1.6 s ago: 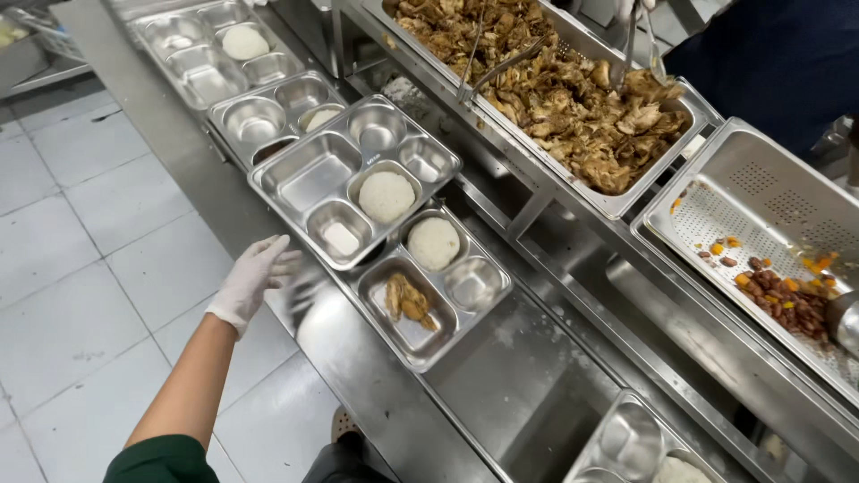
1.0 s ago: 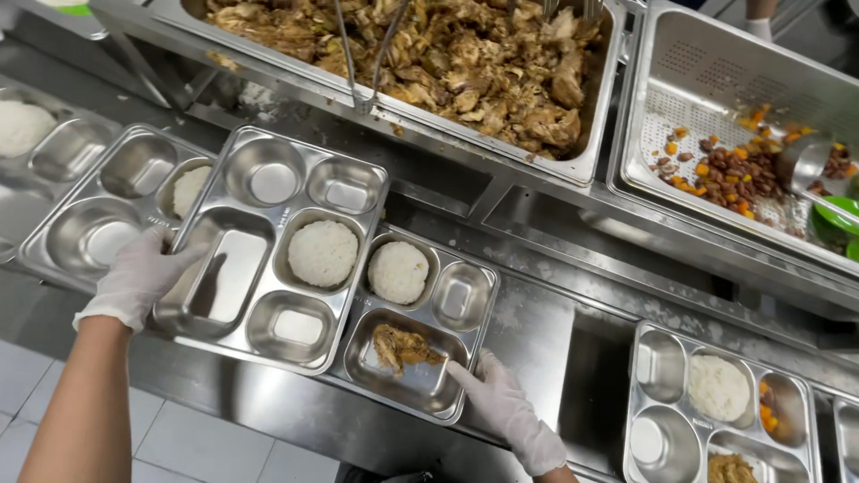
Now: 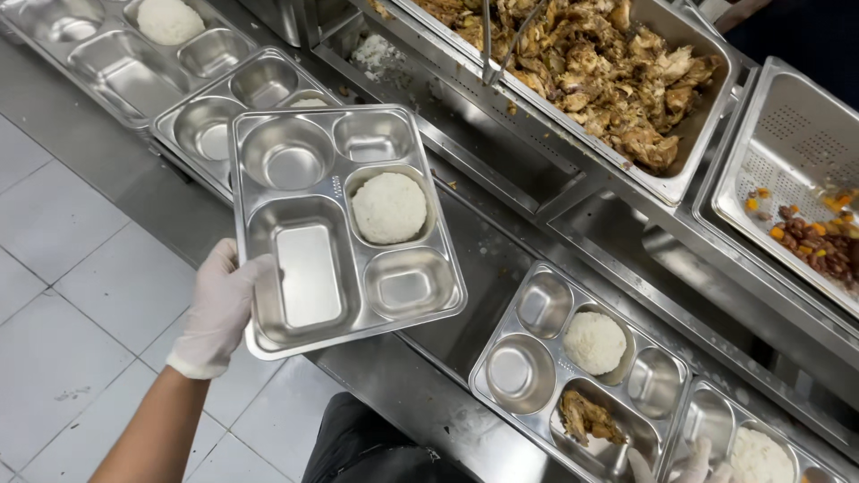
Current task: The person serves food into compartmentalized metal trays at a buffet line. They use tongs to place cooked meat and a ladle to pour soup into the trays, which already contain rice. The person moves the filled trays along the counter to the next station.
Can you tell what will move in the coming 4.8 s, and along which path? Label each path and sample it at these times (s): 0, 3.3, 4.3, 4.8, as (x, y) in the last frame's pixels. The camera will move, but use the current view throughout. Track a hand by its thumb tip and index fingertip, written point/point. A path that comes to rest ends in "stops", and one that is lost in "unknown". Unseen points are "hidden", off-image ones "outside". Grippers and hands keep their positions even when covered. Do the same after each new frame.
metal compartment tray with rice: (346, 228) (328, 313) (665, 424) (665, 424)
metal compartment tray with rice: (242, 114) (242, 114) (293, 157) (401, 236)
left hand: (274, 264)/(262, 264) (263, 404)/(243, 416) (382, 267)/(346, 240) (515, 374)/(467, 318)

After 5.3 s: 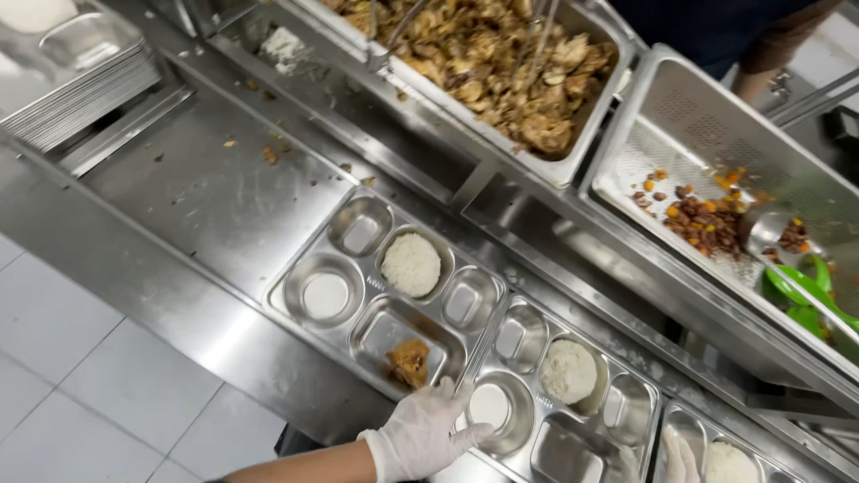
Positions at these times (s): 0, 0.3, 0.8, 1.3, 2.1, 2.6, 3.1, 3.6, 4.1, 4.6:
metal serving tongs: (389, 27) (389, 27) (389, 27) outside (549, 44) (521, 16) (514, 18) (490, 3) (641, 145) outside
piece of cooked chicken: hidden hidden hidden hidden hidden hidden hidden hidden (638, 43) outside
left hand: (490, 435)/(472, 391) (469, 403)/(479, 399) (219, 248)/(234, 250) (222, 221)/(232, 218) (245, 257)/(255, 244) (253, 258)/(261, 248) (255, 257)/(262, 247) (247, 253)/(256, 245) (228, 250)/(237, 234) (220, 242)/(232, 226)
right hand: (639, 442)/(677, 432) (646, 358)/(660, 324) (349, 87)/(386, 71) (390, 60)/(417, 27) (544, 85)/(580, 83) (540, 63)/(535, 21) (508, 38)/(536, 49) (489, 51)/(492, 51) (616, 214)/(618, 215) outside

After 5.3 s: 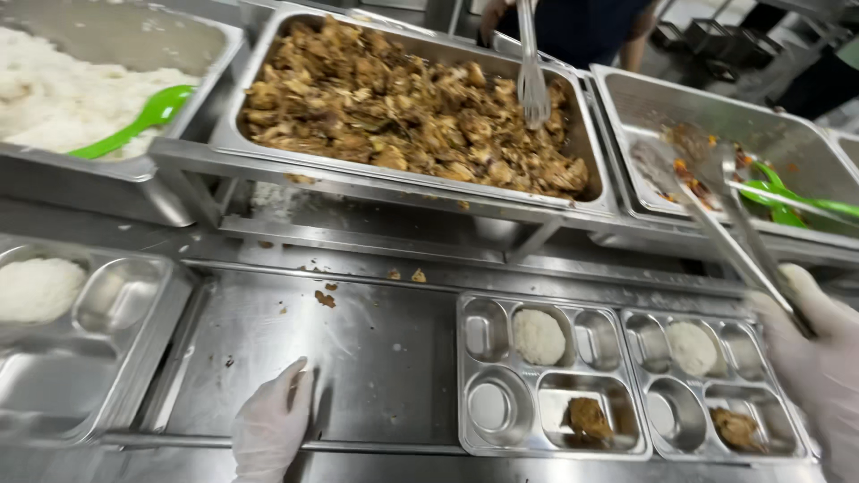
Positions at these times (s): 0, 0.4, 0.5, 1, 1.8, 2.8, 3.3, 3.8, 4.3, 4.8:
metal serving tongs: (732, 241) (498, 133) (493, 112) (530, 104) (555, 139) (814, 481) outside (837, 482) (825, 474) (837, 459)
piece of cooked chicken: hidden hidden hidden hidden hidden (780, 407) (836, 417) (786, 420) (798, 422) (789, 416)
right hand: (751, 308)/(758, 289) (548, 158)/(552, 157) (540, 151)/(538, 149) (563, 140)/(577, 133) (579, 179)/(576, 178) outside outside outside outside outside

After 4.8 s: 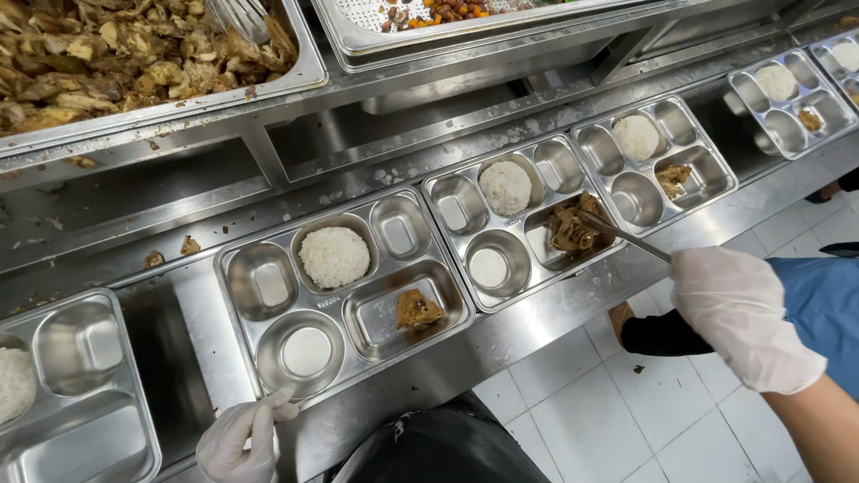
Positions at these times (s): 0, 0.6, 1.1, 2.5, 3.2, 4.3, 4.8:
metal serving tongs: (628, 237) (597, 239) (639, 245) (606, 169) (545, 118) (629, 253) (512, 156)
piece of cooked chicken: (569, 233) (569, 233) (583, 224) (550, 102) hidden hidden hidden
piece of cooked chicken: (588, 215) (590, 220) (590, 220) (590, 220) (590, 220) (563, 244) (515, 258)
left hand: (267, 405)/(285, 400) (285, 391)/(301, 389) (284, 385)/(301, 382) (263, 397)/(281, 393) (235, 442)/(264, 419) (304, 411)/(319, 403) (166, 449)/(185, 429)
right hand: (694, 290)/(688, 292) (642, 266)/(656, 277) (687, 292)/(694, 292) (672, 248)/(666, 253) (584, 178)/(615, 153) (675, 274)/(693, 308) unknown

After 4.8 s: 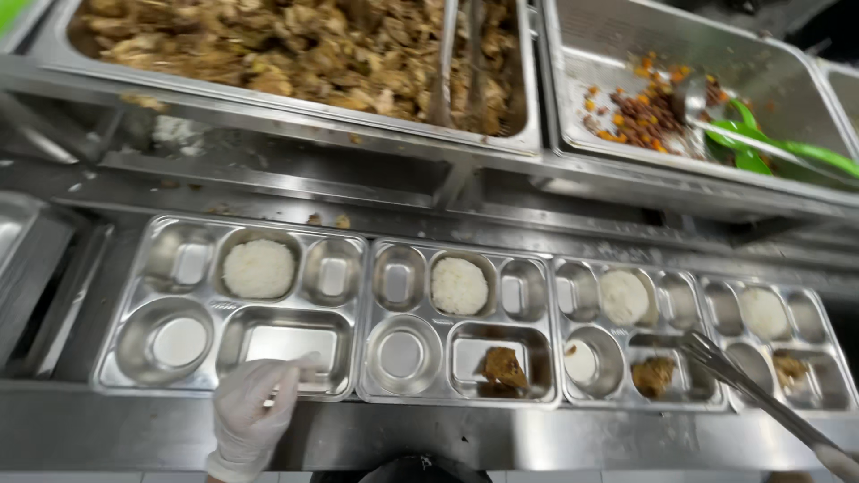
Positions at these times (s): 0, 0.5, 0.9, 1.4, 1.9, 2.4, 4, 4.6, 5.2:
metal compartment tray with rice: (239, 309) (268, 310) (291, 311) (362, 318) (395, 309) stops
metal serving tongs: (668, 287) (592, 134) (457, 89) (528, 131) (432, 44) (400, 58) hidden (434, 31) (430, 32)
left hand: (292, 373)/(311, 366) (7, 386)/outside (180, 336)/(158, 329) (287, 378)/(256, 334) (135, 399)/(141, 373) (271, 403)/(274, 378) (160, 375)/(174, 358) (171, 372)/(184, 353) (169, 372)/(190, 354)

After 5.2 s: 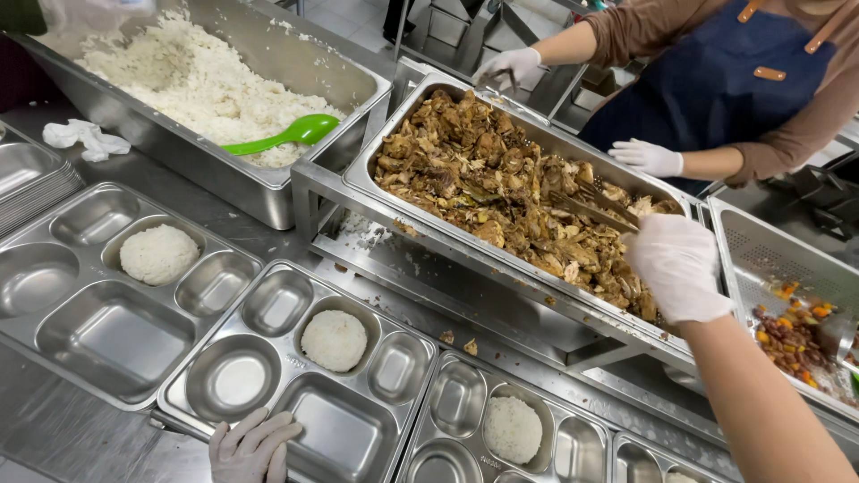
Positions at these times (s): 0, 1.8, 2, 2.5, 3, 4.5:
metal serving tongs: (597, 209) (617, 198) (609, 191) (640, 201) (426, 422) (542, 144)
piece of cooked chicken: hidden hidden hidden (588, 148) (353, 410) (353, 424)
right hand: (635, 246)/(652, 247) (627, 222)/(648, 227) (627, 225)/(634, 231) (667, 253)/(668, 255) (489, 465)/(492, 428) (573, 181)/(585, 183)

